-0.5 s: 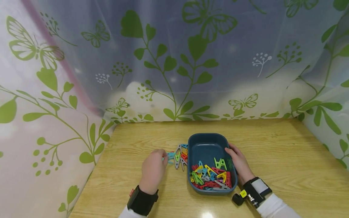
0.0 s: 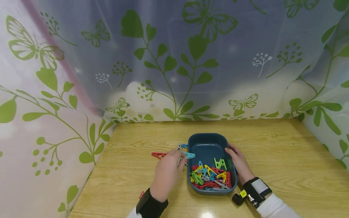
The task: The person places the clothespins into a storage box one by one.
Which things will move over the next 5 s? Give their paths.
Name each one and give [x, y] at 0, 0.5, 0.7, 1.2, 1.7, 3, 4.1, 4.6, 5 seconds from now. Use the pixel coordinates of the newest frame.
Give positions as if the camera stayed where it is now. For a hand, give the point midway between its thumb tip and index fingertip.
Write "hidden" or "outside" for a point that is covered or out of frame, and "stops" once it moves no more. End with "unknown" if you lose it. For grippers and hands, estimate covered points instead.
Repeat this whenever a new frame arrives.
light blue clothespin: [189, 156] [201, 167] [202, 168] [202, 169] [205, 151] stops
gray clothespin: [183, 163] [183, 163] [183, 163] [183, 163] [183, 163] [183, 163] [183, 162] [182, 157] [187, 152]
left hand: [185, 156] [196, 167] [196, 168] [196, 170] [191, 165] [179, 163] [181, 167] [177, 161] [183, 160]

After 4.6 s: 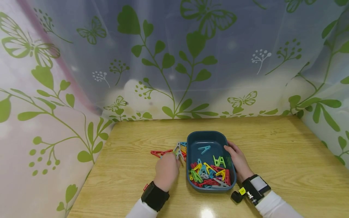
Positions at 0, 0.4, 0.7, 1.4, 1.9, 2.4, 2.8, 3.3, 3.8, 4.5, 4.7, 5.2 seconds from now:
gray clothespin: [181, 155] [186, 150] [199, 162] [201, 166] [202, 165] [206, 157] stops
light blue clothespin: [166, 158] [166, 158] [166, 158] [166, 158] [166, 158] hidden hidden hidden hidden hidden [194, 153] [196, 160]
left hand: [176, 160] [182, 158] [193, 168] [196, 171] [194, 169] [175, 155] [171, 157] [170, 159] [170, 156] [185, 150] [193, 156] [195, 163]

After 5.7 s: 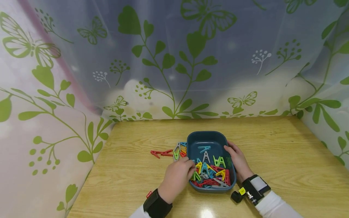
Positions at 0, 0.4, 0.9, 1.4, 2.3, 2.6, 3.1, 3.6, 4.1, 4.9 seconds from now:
red clothespin: [155, 153] [155, 153] hidden hidden hidden hidden hidden [187, 150] [198, 166] [199, 172]
left hand: [194, 166] [186, 159] [165, 154] [161, 155] [158, 155] [157, 156] [162, 150] [187, 156] [198, 170] [197, 172]

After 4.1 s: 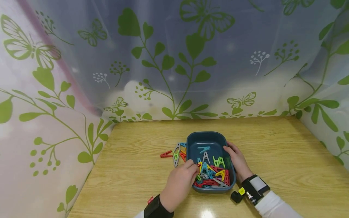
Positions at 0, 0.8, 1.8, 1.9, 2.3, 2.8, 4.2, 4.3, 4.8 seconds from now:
red clothespin: [198, 167] [198, 172] [198, 174] [198, 174] [198, 174] [198, 174] [198, 174] [198, 174] hidden
red clothespin: [166, 154] [166, 154] [166, 154] [166, 154] [170, 156] [169, 156] [188, 152] [193, 155] [204, 166]
left hand: [197, 170] [197, 173] [172, 154] [171, 154] [171, 154] [169, 155] [190, 153] [194, 157] [203, 168]

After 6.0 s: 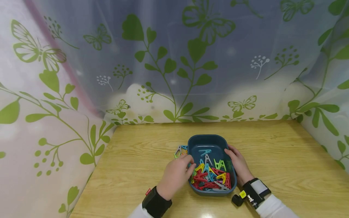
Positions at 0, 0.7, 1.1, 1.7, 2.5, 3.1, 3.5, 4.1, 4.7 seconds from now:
red clothespin: [184, 159] [184, 159] [185, 160] hidden hidden hidden [197, 156] [205, 175] [205, 176]
left hand: [194, 163] [183, 159] [183, 158] [185, 156] [181, 157] [181, 147] [198, 159] [204, 174] [203, 170]

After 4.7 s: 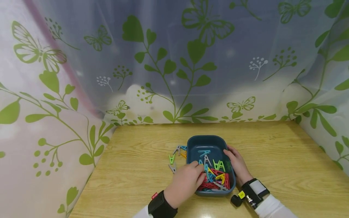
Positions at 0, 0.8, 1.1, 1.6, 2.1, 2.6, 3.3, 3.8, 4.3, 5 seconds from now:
gray clothespin: [173, 169] [173, 169] [173, 169] [173, 169] [174, 168] [173, 162] [193, 162] [196, 168] [197, 170] [199, 169]
left hand: [203, 171] [173, 152] [170, 156] [169, 160] [169, 162] [170, 158] [187, 160] [192, 168] [193, 170] [181, 155]

